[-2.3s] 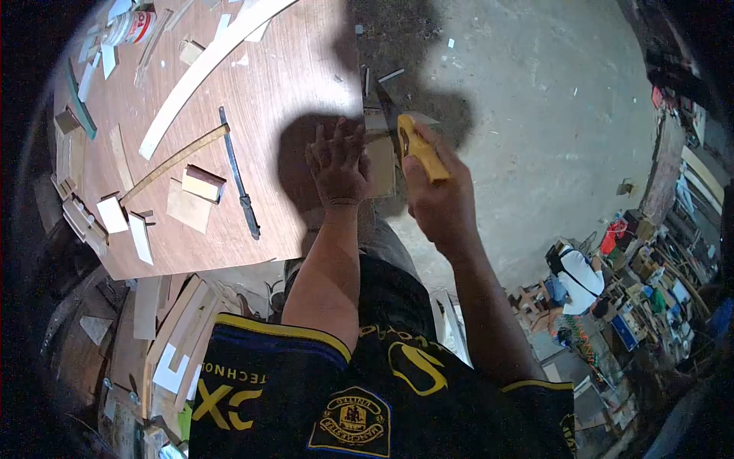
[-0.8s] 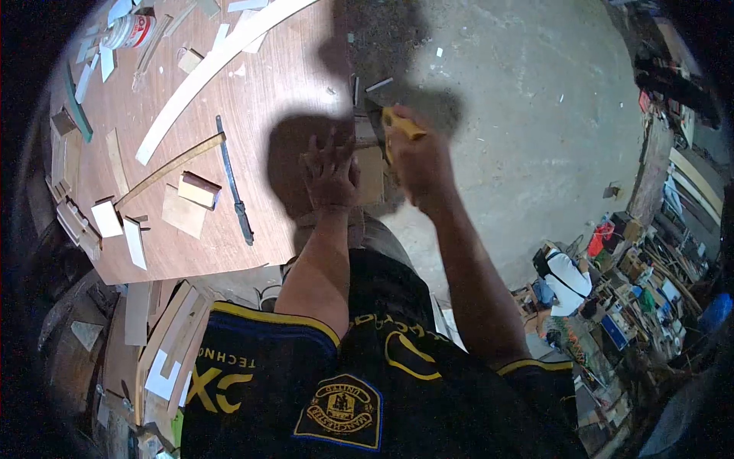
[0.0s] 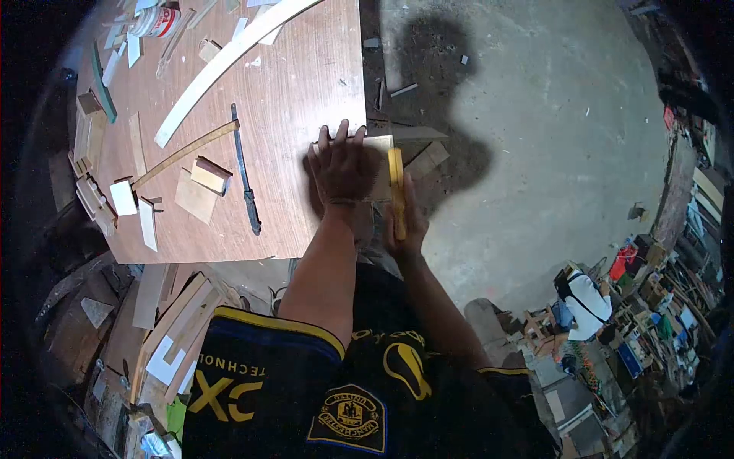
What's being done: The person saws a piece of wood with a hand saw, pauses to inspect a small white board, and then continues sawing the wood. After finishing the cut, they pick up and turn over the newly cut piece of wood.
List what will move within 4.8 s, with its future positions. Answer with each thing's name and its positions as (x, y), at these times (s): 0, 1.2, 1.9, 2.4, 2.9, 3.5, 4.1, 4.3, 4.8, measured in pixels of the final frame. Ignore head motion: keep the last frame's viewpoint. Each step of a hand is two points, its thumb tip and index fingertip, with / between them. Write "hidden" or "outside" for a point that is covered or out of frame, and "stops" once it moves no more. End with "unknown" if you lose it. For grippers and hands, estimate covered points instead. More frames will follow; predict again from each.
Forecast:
hand saw with yellow handle: (395, 161) (482, 258) (460, 249) (462, 248) (464, 251) (450, 252) (397, 248) (395, 236) (370, 219)
small square pale wooden board: (358, 168) (374, 181) (359, 185) (358, 180) (363, 187) (354, 181) (356, 183) (354, 180) (354, 186)
left hand: (366, 150)/(363, 128) (366, 186)/(368, 155) (350, 198)/(362, 179) (344, 191)/(382, 177) (360, 193)/(372, 167) (375, 177)/(367, 142) (378, 199)/(365, 148) (376, 198)/(366, 149) (363, 180)/(365, 150)
right hand: (389, 207)/(406, 176) (461, 305)/(476, 289) (447, 301)/(465, 283) (447, 301)/(463, 280) (452, 298)/(470, 279) (449, 304)/(466, 277) (406, 298)/(423, 270) (404, 292)/(419, 261) (380, 280)/(392, 240)

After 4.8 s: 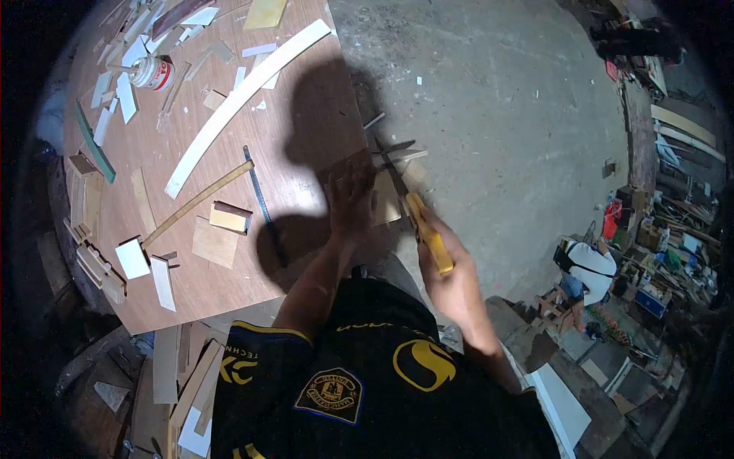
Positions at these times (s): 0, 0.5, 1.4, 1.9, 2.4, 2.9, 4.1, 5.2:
hand saw with yellow handle: (408, 201) (407, 184) (421, 210) (410, 202) (419, 196) (401, 174) (404, 170) (394, 151)
left hand: (375, 193)/(372, 167) (379, 192)/(372, 165) (379, 193)/(375, 169) (369, 166)/(361, 164) stops
right hand: (427, 249)/(430, 212) (428, 230)/(431, 195) (442, 266)/(447, 232) (424, 259)/(433, 217) (440, 243)/(453, 207) (423, 216)/(428, 181) (418, 206)/(426, 179) (408, 180)/(417, 156)

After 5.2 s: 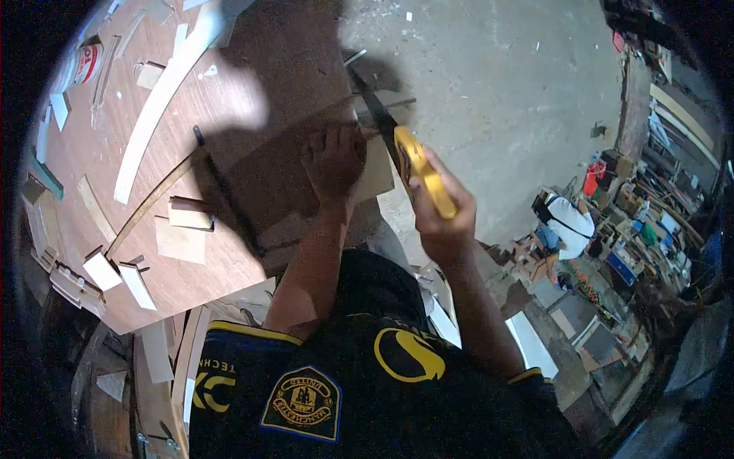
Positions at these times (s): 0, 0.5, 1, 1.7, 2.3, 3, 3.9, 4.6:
hand saw with yellow handle: (397, 138) (392, 131) (403, 142) (404, 165) (402, 158) (426, 250) (445, 216) (430, 203)
left hand: (357, 133)/(345, 131) (355, 133)/(344, 134) (352, 127)/(343, 124) (376, 160)/(371, 138) (364, 149)/(359, 125) (361, 147)/(361, 128) (360, 145)/(354, 126) (362, 141)/(357, 127)
right hand: (415, 181)/(427, 148) (403, 162)/(407, 137) (424, 172)/(426, 144) (400, 201)/(414, 171) (404, 199)/(416, 169) (429, 302)/(438, 272) (468, 281)/(484, 236) (463, 280)/(475, 215)

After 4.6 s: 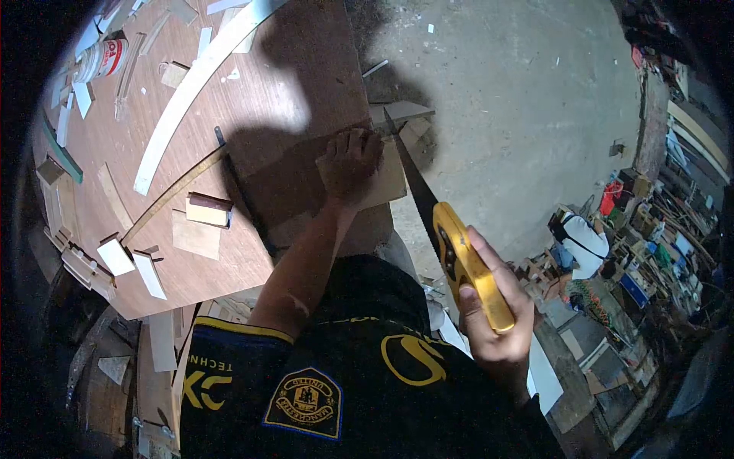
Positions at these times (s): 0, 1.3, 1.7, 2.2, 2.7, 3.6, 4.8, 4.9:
hand saw with yellow handle: (436, 215) (435, 185) (413, 153) (413, 145) (424, 179) (425, 195) (427, 179) (420, 167)
left hand: (378, 151)/(374, 137) (381, 158)/(378, 147) (380, 153)/(377, 139) (381, 151)/(376, 138) (376, 150)/(368, 132) (384, 159)/(370, 129) (388, 160)/(376, 129) (388, 170)/(376, 139)
right hand: (464, 291)/(479, 228) (462, 239)/(470, 192) (444, 186)/(444, 151) (433, 166)/(437, 133) (434, 223)/(447, 187) (434, 231)/(444, 197) (446, 210)/(445, 179) (442, 182)/(442, 155)

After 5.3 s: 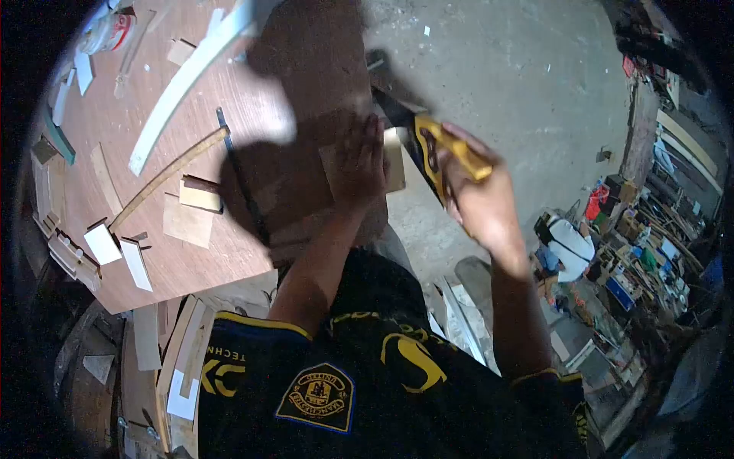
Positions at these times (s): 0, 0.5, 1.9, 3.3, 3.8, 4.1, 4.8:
hand saw with yellow handle: (420, 135) (421, 131) (478, 194) (521, 255) (551, 265) (580, 303) (559, 312)
small square pale wooden board: (364, 165) (364, 164) (372, 163) (456, 410) (518, 395) (516, 352) (482, 353)
left hand: (383, 151)/(375, 118) (386, 155)/(378, 125) (392, 154)/(375, 126) (425, 387)/(500, 402) (490, 378)/(555, 377) (487, 354)/(546, 345) (462, 357)/(514, 347)
right hand: (441, 149)/(437, 129) (442, 140)/(442, 118) (467, 254)/(481, 240) (516, 298)/(526, 271) (522, 300)/(539, 282) (514, 328)/(555, 322) (508, 347)/(514, 333)

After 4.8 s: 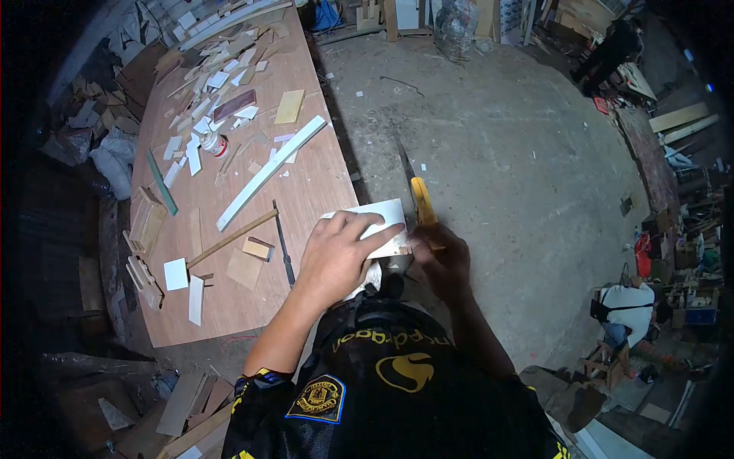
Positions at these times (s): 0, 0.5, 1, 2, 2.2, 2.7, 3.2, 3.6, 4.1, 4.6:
hand saw with yellow handle: (417, 189) (409, 197) (415, 190) (441, 221) (434, 239) (416, 234) (396, 231) (394, 234) (391, 235) (381, 223)
small square pale wooden board: (368, 231) (352, 228) (363, 243) (360, 249) (358, 254) (367, 240) stops
left hand: (369, 256)/(398, 228) (352, 254)/(383, 228) (354, 263)/(385, 239) (369, 230)/(362, 220) (370, 235)/(363, 227) (364, 217)/(359, 217) (383, 252)/(364, 219) (383, 252)/(365, 218) (382, 253)/(367, 219) (382, 246)/(367, 216)
right hand: (409, 245)/(409, 233) (395, 257)/(399, 237) (395, 267)/(401, 246) (448, 259)/(462, 232) (442, 274)/(451, 250) (426, 272)/(433, 246) (409, 270)/(412, 245) (412, 270)/(410, 247) (405, 274)/(407, 252) (391, 256)/(393, 237)

